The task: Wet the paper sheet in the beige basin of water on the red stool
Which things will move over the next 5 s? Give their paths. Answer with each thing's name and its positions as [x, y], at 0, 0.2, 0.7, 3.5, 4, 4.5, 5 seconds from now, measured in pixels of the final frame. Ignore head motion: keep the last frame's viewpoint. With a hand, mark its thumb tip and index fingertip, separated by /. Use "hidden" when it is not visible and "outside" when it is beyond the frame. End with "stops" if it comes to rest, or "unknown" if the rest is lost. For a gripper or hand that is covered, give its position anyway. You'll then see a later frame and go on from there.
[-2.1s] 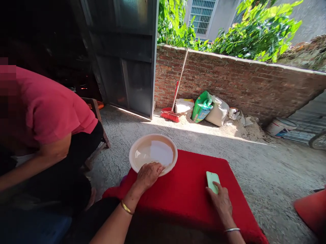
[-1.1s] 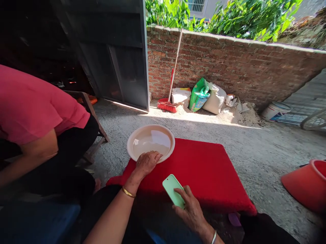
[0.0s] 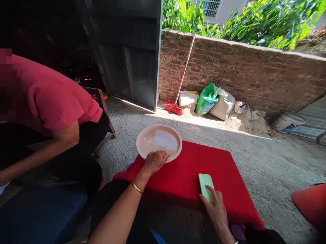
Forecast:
light green scrub brush: [207, 187] [166, 197] [183, 168] hidden [203, 174] [175, 194] [226, 168]
right hand: [203, 195]/[205, 189] [171, 209]/[168, 194] [179, 175]/[181, 169] unknown

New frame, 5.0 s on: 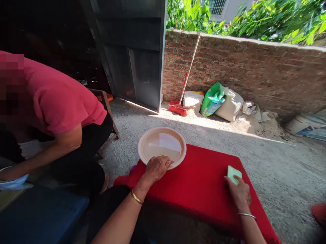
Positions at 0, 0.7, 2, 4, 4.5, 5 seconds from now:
light green scrub brush: [234, 176] [245, 176] [236, 164] [197, 161] [192, 158] [207, 155]
right hand: [225, 175]/[232, 177] [234, 172]/[242, 176] [228, 161]/[234, 164] [176, 156]/[175, 151] [193, 164]/[193, 161] unknown

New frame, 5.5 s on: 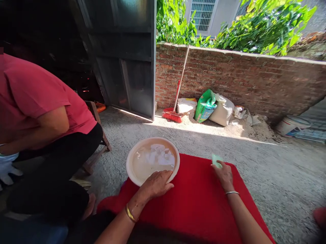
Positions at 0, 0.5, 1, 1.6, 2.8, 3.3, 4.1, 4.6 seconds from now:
light green scrub brush: [217, 161] [181, 165] [236, 177] [235, 187] [169, 203] [253, 213] [239, 217] [265, 236]
right hand: [212, 165]/[215, 163] [179, 170]/[181, 163] [228, 177]/[233, 177] [228, 191]/[232, 186] [168, 218]/[166, 202] [245, 212]/[248, 211] [232, 224]/[236, 219] [257, 237]/[259, 234]

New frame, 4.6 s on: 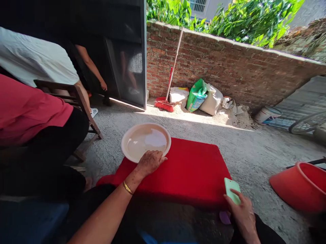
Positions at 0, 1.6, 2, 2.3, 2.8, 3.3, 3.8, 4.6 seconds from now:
light green scrub brush: [233, 191] [191, 163] [177, 173] [236, 182] [183, 177] [197, 156] [200, 145] [200, 142]
left hand: [165, 158]/[161, 158] [158, 152]/[155, 154] [156, 151]/[155, 155] [157, 152]/[155, 156] stops
right hand: [227, 192]/[229, 191] [184, 165]/[187, 165] [174, 182]/[175, 175] [226, 177]/[227, 181] [185, 187]/[182, 180] [194, 160]/[196, 157] [194, 146]/[198, 146] [189, 144]/[192, 142]

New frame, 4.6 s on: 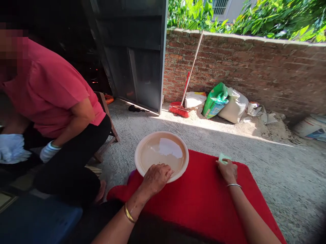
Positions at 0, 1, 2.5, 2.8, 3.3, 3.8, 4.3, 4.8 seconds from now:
light green scrub brush: [224, 160] [195, 162] [189, 182] [253, 199] [175, 201] [197, 161] [209, 185] [206, 208]
right hand: [209, 160]/[213, 158] [188, 166]/[191, 163] [187, 191]/[188, 181] [244, 199]/[247, 198] [181, 213]/[176, 196] [195, 168]/[197, 162] [204, 192]/[205, 187] [207, 225]/[205, 213]

